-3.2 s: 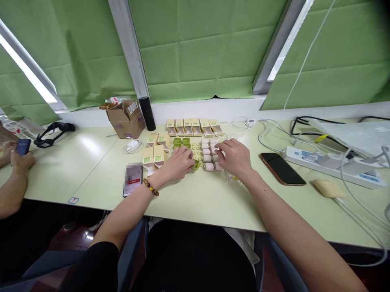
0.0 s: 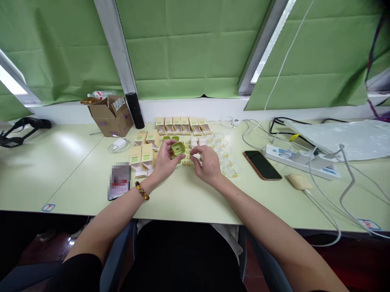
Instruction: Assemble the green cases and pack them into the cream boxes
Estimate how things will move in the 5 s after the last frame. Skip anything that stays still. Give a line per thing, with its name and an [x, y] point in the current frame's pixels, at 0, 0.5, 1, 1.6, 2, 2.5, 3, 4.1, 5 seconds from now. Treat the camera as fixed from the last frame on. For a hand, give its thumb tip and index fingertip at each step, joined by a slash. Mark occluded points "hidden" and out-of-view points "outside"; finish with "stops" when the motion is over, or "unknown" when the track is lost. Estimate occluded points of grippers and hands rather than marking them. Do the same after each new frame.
green plastic case base: [178, 148] [177, 148] [178, 148] [179, 147] [182, 149] [187, 151] [187, 152] [188, 159] [189, 152]
small cream ring clip: hidden hidden hidden [202, 144] [204, 143] [202, 146] [192, 152] hidden [183, 154]
left hand: [187, 155]/[177, 143] [185, 154]/[175, 143] [187, 155]/[177, 143] [184, 152]/[180, 139] [186, 154]/[182, 139] [188, 156]/[189, 144] [189, 158]/[191, 144] [190, 164]/[194, 153] [183, 154]/[186, 147]
right hand: [193, 155]/[189, 152] [191, 163]/[190, 163] [192, 161]/[190, 163] [201, 142]/[206, 142] [208, 138]/[207, 140] [200, 147]/[204, 143] [195, 153]/[190, 154] [194, 157]/[190, 164] [188, 159]/[191, 147]

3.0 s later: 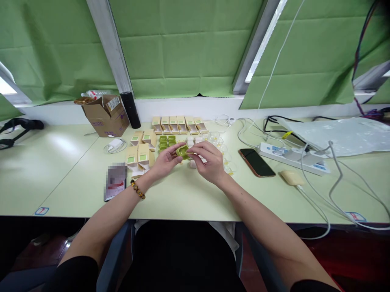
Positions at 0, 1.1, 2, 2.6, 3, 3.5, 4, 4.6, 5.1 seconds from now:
small cream ring clip: [188, 152] hidden [180, 154] [180, 153] [179, 152] [183, 148] [178, 151] [177, 152] hidden
left hand: [185, 158]/[187, 143] [186, 163]/[190, 152] [179, 154]/[182, 147] [181, 153]/[180, 154] [182, 152]/[179, 154] [176, 150]/[175, 143] [182, 157]/[180, 145] stops
right hand: [191, 152]/[186, 154] [190, 157]/[186, 163] [184, 158]/[187, 146] [182, 161]/[185, 147] [182, 160]/[184, 147] [185, 156]/[189, 143] [186, 157]/[185, 144] [187, 159]/[181, 154] [188, 159]/[181, 153]

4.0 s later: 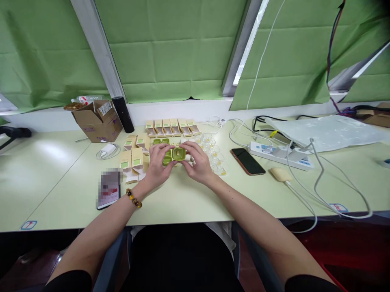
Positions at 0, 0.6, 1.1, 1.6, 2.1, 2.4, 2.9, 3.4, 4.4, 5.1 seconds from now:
green plastic case base: [179, 153] [178, 154] [177, 155] [178, 155] [177, 154] [177, 154] [172, 149] [165, 146] [170, 149] [167, 149]
white cylindrical roller: [187, 166] [187, 166] [187, 166] [187, 166] [187, 166] [187, 166] [187, 166] [188, 165] [190, 141] [189, 147]
left hand: [177, 159]/[174, 148] [176, 160]/[175, 148] [176, 160]/[174, 149] [176, 160]/[174, 149] [176, 160]/[174, 148] [176, 160]/[174, 149] [172, 156]/[167, 145] [171, 152]/[158, 146] [175, 155]/[165, 144] [173, 157]/[163, 144]
right hand: [181, 159]/[179, 147] [182, 161]/[176, 157] [182, 161]/[175, 156] [183, 161]/[176, 158] [182, 161]/[175, 157] [182, 161]/[176, 154] [188, 153]/[185, 142] [190, 165]/[188, 161] [193, 143]/[189, 138] [191, 152]/[187, 145]

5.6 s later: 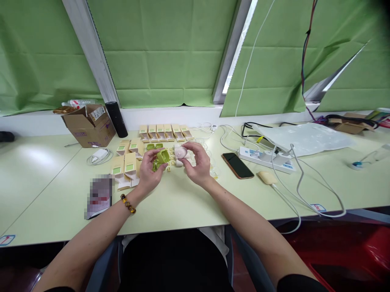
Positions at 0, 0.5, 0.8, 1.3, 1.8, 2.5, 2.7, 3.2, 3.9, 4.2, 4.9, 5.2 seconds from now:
white cylindrical roller: [180, 152] [174, 157] [174, 158] [174, 159] [173, 159] [167, 157] [169, 162] stops
left hand: [168, 164]/[159, 151] [169, 165]/[165, 151] [169, 166]/[166, 152] [170, 166]/[167, 152] [173, 166]/[167, 152] [168, 161]/[166, 149] [170, 164]/[171, 152] [170, 164]/[174, 155] [172, 163]/[173, 152] [171, 163]/[173, 154] [170, 164]/[175, 160] [170, 165]/[174, 158]
right hand: [181, 157]/[184, 146] [174, 159]/[173, 155] [174, 159]/[173, 157] [174, 158]/[172, 157] [172, 159]/[171, 158] [170, 167]/[171, 150] [172, 166]/[167, 157] [173, 166]/[167, 159] [174, 165]/[166, 155] [172, 167]/[166, 154] [171, 167]/[165, 158] [172, 168]/[163, 158]

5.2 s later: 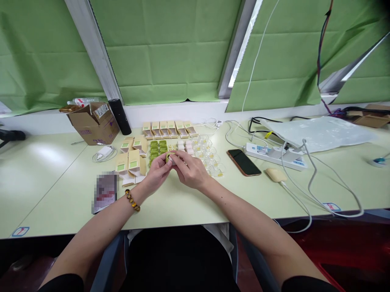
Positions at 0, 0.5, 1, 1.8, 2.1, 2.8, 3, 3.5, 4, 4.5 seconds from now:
green plastic case base: [168, 157] [167, 159] [169, 157] [162, 157] [162, 154] [160, 153] [159, 153] [158, 153] [159, 150] [166, 151]
white cylindrical roller: [172, 161] [170, 160] [168, 158] [162, 154] [163, 151] [162, 150] [161, 150] [161, 150] [162, 150] [171, 152]
clear plastic case cover: hidden hidden hidden [205, 174] [207, 170] [191, 153] [184, 141] [184, 145] [181, 152] [176, 154]
left hand: [174, 162]/[178, 154] [176, 165]/[177, 150] [172, 158]/[172, 153] [158, 148]/[163, 147] [158, 150]/[163, 143] [157, 151]/[161, 145] [156, 151]/[160, 144] [156, 150]/[159, 145] [159, 151]/[158, 141] [168, 157]/[164, 143]
right hand: [176, 165]/[167, 155] [175, 164]/[166, 152] [172, 166]/[169, 150] [191, 153]/[189, 149] [209, 166]/[207, 166] [195, 154]/[197, 154] [189, 142]/[191, 140] [190, 146]/[190, 141] [174, 162]/[180, 143] [180, 151]/[180, 149]

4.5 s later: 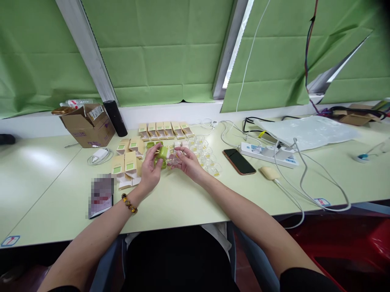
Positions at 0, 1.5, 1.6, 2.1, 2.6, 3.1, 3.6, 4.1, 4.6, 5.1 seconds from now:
green plastic case base: [163, 152] [176, 153] [181, 151] [179, 151] [171, 154] [170, 161] [170, 159] [170, 156] [172, 167] [172, 174]
clear plastic case cover: [172, 155] [177, 147] [181, 146] [181, 152] [172, 158] [172, 154] [170, 151] [171, 160] [172, 171] [172, 179]
left hand: [164, 158]/[160, 144] [170, 162]/[164, 148] [169, 162]/[164, 148] [171, 165]/[173, 154] [169, 162]/[165, 151] [171, 167]/[167, 150] [171, 165]/[163, 151] [168, 160]/[168, 152] [161, 157]/[162, 153] [158, 154]/[158, 151]
right hand: [177, 152]/[176, 150] [180, 149]/[176, 149] [183, 146]/[177, 149] [187, 140]/[178, 150] [169, 163]/[176, 149] [171, 169]/[175, 151] [172, 164]/[176, 150] [169, 165]/[169, 153] [175, 175]/[171, 166] [178, 181]/[172, 173]

